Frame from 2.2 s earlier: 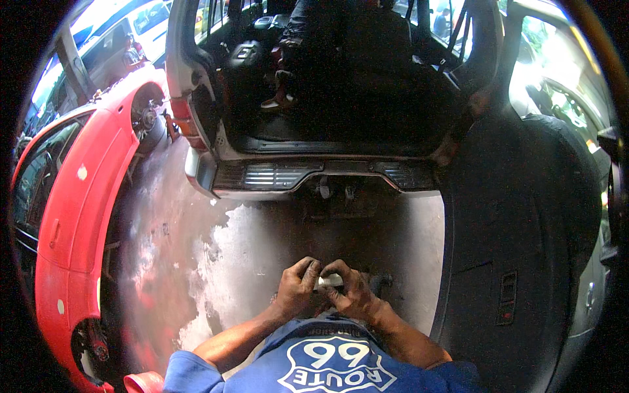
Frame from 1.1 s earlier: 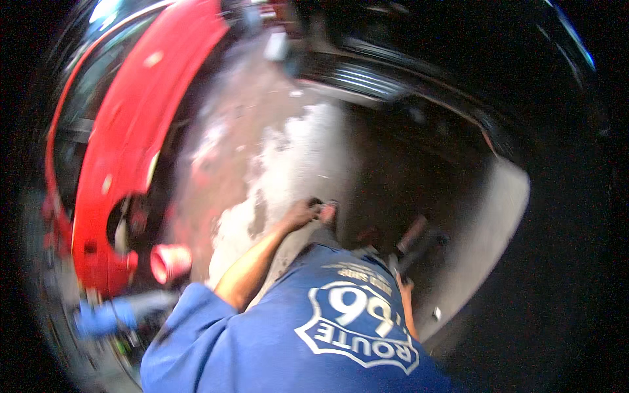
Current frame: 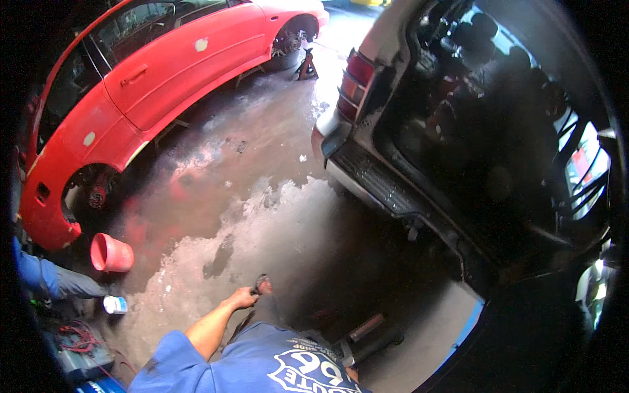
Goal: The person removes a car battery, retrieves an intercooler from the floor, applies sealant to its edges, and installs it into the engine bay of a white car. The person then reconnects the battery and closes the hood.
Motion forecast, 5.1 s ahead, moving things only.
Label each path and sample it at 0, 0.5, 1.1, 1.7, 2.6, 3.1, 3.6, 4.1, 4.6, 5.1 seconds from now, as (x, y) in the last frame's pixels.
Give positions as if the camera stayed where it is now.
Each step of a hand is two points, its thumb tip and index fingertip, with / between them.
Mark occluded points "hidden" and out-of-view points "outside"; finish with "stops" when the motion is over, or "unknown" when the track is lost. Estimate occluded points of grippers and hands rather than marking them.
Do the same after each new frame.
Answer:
silver intercooler with black hose: (352, 349) (273, 269) (260, 188) (256, 83) hidden hidden (376, 5) outside outside outside
left hand: (257, 297)/(256, 297) (206, 286)/(205, 288) (181, 208)/(182, 211) (203, 139)/(201, 144) (282, 63)/(278, 66) (338, 30)/(337, 32) (325, 40)/(325, 42) (364, 14)/(364, 15) (357, 22)/(356, 23) (388, 11)/(387, 12)
right hand: (344, 348)/(344, 356) (323, 302)/(337, 306) (310, 241)/(321, 238) (277, 153)/(287, 163) unknown

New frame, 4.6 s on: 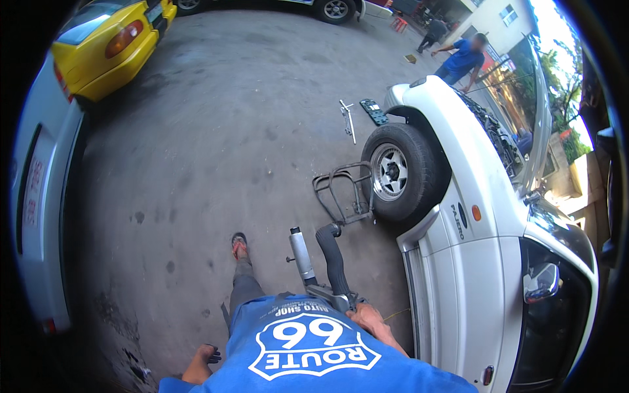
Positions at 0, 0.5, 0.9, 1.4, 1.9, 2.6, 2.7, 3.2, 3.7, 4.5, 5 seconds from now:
silver intercooler with black hose: (326, 293) (303, 174) (306, 117) (335, 71) (364, 55) (402, 58) (405, 60) (432, 61) (437, 57) (464, 51) (458, 48)
left hand: (214, 345)/(217, 347) (197, 127)/(198, 129) (207, 129)/(206, 132) (273, 40)/(272, 43) (314, 40)/(311, 43) (386, 49)/(384, 50) (391, 53)/(389, 54) (417, 74)/(411, 77) (432, 83)/(429, 84) (461, 61)/(462, 66) (455, 47)/(454, 52)
right hand: (346, 315)/(355, 312) (312, 187)/(319, 196) (309, 125)/(315, 136) (337, 70)/(340, 80) (365, 53)/(366, 60) (403, 55)/(403, 59) (407, 57)/(406, 61) (431, 54)/(429, 57) (453, 42)/(452, 43) (480, 36)/(484, 33) (482, 41)/(484, 41)

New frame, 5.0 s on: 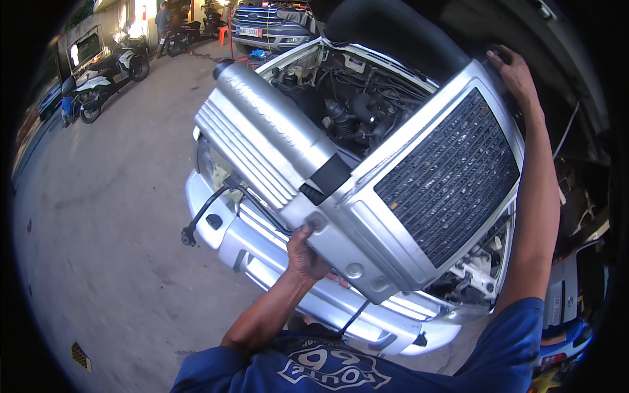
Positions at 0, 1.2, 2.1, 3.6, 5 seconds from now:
silver intercooler with black hose: (378, 182) (395, 208) (393, 214) (382, 171) (445, 144)
left hand: (305, 228)/(329, 212) (335, 275)/(353, 287) (309, 336)/(353, 306) (284, 93)/(283, 103) (355, 78)/(351, 80)
right hand: (489, 53)/(494, 49) (469, 89)/(484, 89) (461, 91)/(480, 81) (466, 264)/(456, 252) (514, 197)/(497, 198)

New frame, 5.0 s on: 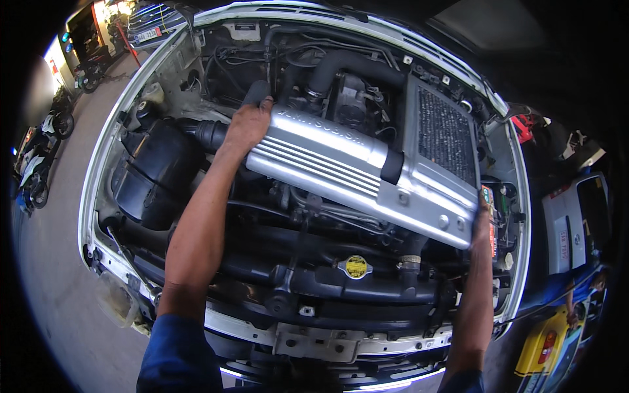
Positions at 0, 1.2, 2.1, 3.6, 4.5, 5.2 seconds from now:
silver intercooler with black hose: (403, 162) (398, 177) (406, 166) (394, 164) (404, 165) (388, 171)
left hand: (268, 103)/(260, 104) (242, 106)/(247, 95) (319, 214)/(300, 223) (278, 108)/(246, 118) (267, 112)/(252, 112) (252, 124)/(238, 134)
right hand: (481, 192)/(461, 193) (480, 189)/(478, 204) (463, 266)/(460, 279) (465, 154)/(458, 166) (470, 145)/(463, 158) (460, 143)/(455, 154)

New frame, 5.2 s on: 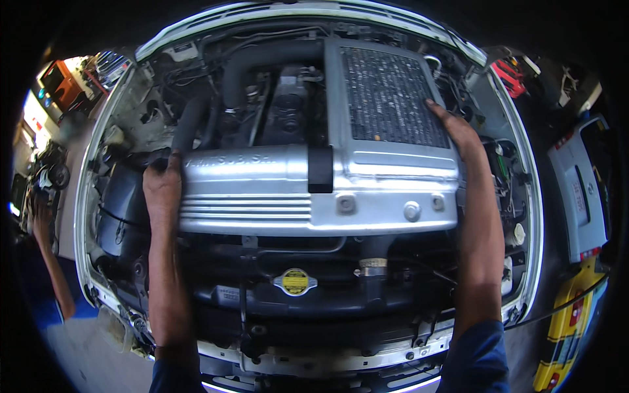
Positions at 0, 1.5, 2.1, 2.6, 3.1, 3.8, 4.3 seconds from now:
silver intercooler with black hose: (334, 159) (349, 146) stops
left hand: (176, 149)/(172, 161) (173, 153)/(160, 154) (205, 332)/(197, 321) (213, 337)/(200, 329) (203, 331)/(196, 321) (199, 351)/(185, 334) (236, 93)/(231, 83)
right hand: (429, 104)/(430, 119) (486, 97)/(481, 106) (444, 364)/(443, 358) (457, 348)/(451, 346) (306, 287)/(325, 257) (279, 239)/(296, 206) (235, 64)/(276, 70)

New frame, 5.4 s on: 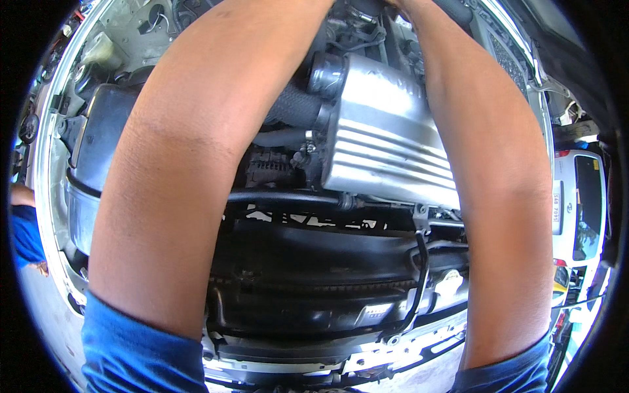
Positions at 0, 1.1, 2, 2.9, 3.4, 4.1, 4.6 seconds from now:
left hand: outside outside (374, 278)/(359, 258) (372, 303)/(362, 292) (365, 303)/(362, 293) (373, 325)/(377, 303) (130, 113)/(135, 82)
right hand: outside (497, 166)/(518, 125) (462, 343)/(466, 336) (494, 255)/(500, 242) (501, 255)/(500, 247) (520, 285)/(518, 275) (444, 329)/(452, 324)

